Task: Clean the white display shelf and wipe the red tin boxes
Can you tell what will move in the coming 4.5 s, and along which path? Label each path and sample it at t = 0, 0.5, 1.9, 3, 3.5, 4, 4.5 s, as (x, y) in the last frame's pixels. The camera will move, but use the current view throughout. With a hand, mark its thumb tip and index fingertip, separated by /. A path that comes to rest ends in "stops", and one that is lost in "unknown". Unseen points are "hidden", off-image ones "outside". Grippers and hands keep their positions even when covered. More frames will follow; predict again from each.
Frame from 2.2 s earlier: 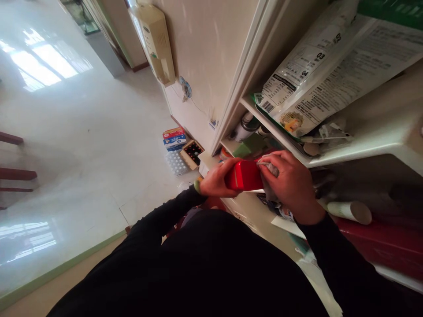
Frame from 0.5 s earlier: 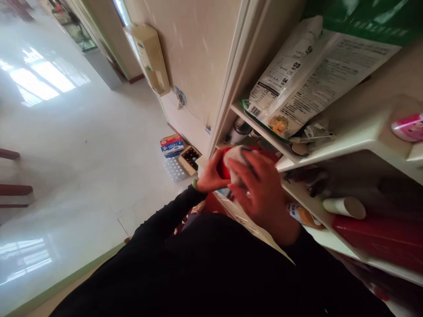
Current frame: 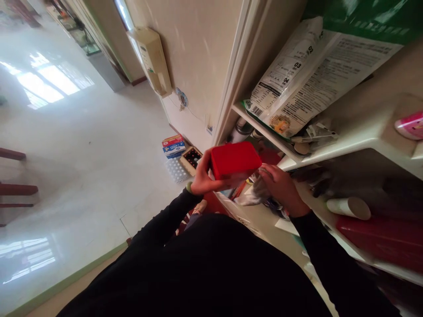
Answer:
red tin box: (235, 161) (241, 159) (256, 158) (273, 149) (280, 160) (260, 143) (272, 150)
grey cleaning cloth: (254, 189) (271, 155) (260, 203) (284, 185) (310, 190) (271, 172) (257, 196)
left hand: (233, 185)/(224, 149) (246, 171)/(235, 143) (249, 155)/(256, 138) unknown
right hand: (262, 167)/(256, 164) (245, 174)/(262, 145) (279, 164)/(267, 148) (289, 162)/(304, 130) (330, 158)/(351, 115) (256, 184)/(266, 161) (290, 173)/(288, 155)

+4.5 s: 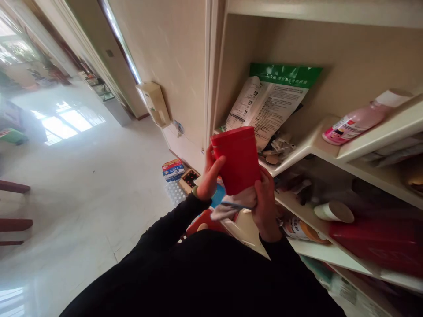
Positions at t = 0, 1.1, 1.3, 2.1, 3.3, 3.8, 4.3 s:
red tin box: (237, 160) (212, 156) (211, 150) (207, 155) hidden hidden (212, 151)
grey cleaning cloth: (237, 203) (232, 157) (232, 161) (229, 160) (221, 174) (243, 189) (228, 175)
left hand: (226, 153)/(220, 139) (216, 159)/(208, 151) (214, 157)/(204, 146) (215, 158)/(209, 146) unknown
right hand: (256, 178)/(258, 165) (222, 174)/(226, 146) (223, 176)/(226, 150) (217, 160)/(213, 133) (212, 188)/(209, 185) (243, 186)/(246, 170) (230, 145)/(235, 129)

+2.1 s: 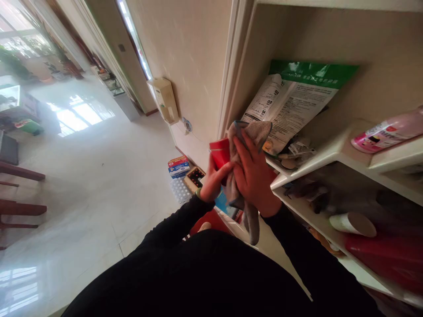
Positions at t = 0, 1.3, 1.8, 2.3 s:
grey cleaning cloth: (246, 163) (235, 177) (258, 194) (244, 178)
right hand: (232, 162)/(231, 134) (225, 191)/(222, 187) (259, 191)/(263, 174) (248, 147)/(254, 131)

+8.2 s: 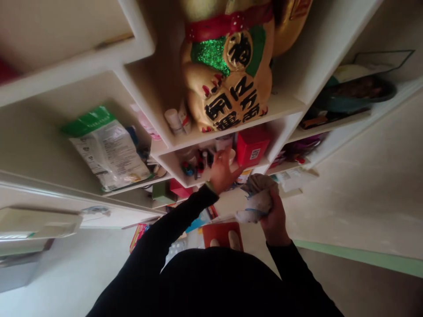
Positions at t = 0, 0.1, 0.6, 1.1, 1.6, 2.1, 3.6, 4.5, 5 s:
red tin box: (253, 146) (253, 146) (255, 145) (258, 172) (187, 213) (172, 222) (156, 224) (161, 234) (155, 235)
grey cleaning cloth: (256, 197) (258, 199) (274, 207) (312, 192) (189, 201) (166, 211) (158, 220) (170, 216) (168, 213)
left hand: (242, 167)/(235, 145) (248, 161)/(238, 140) (260, 154)/(245, 140) (260, 192)/(238, 162) (203, 216)/(182, 196) (190, 224)/(165, 209) (178, 228)/(151, 216) (177, 242)/(152, 227) (172, 244)/(145, 230)
right hand: (271, 185)/(260, 180) (274, 188)/(264, 182) (292, 195)/(280, 189) (306, 189)/(308, 172) (190, 215)/(180, 203) (169, 220)/(162, 216) (162, 233)/(155, 231) (162, 220)/(162, 206) (161, 219)/(163, 203)

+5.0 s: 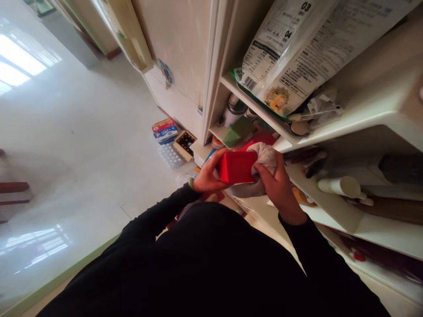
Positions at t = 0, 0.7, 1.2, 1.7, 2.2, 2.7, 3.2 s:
red tin box: (238, 166) (236, 156) (223, 159) (223, 160) (239, 151) (228, 162) (230, 149)
grey cleaning cloth: (262, 164) (290, 156) (236, 149) (234, 150) (274, 160) (245, 158) (280, 153)
left hand: (233, 184)/(230, 151) (232, 173)/(223, 139) (233, 172)/(225, 139) (237, 174)/(230, 140) (235, 170)/(228, 136) (233, 177)/(231, 145) (226, 159)/(216, 114)
right hand: (255, 162)/(262, 147) (271, 162)/(283, 143) (226, 169)/(227, 145) (224, 169)/(227, 145) (263, 165)/(268, 146) (242, 150)/(244, 140) (287, 157)/(275, 141)

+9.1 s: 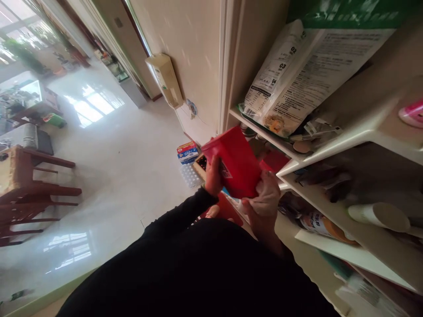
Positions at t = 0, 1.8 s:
grey cleaning cloth: (264, 194) (257, 178)
left hand: (215, 153)/(221, 143) (222, 148)/(230, 150)
right hand: (240, 196)/(262, 172) (241, 188)/(257, 158)

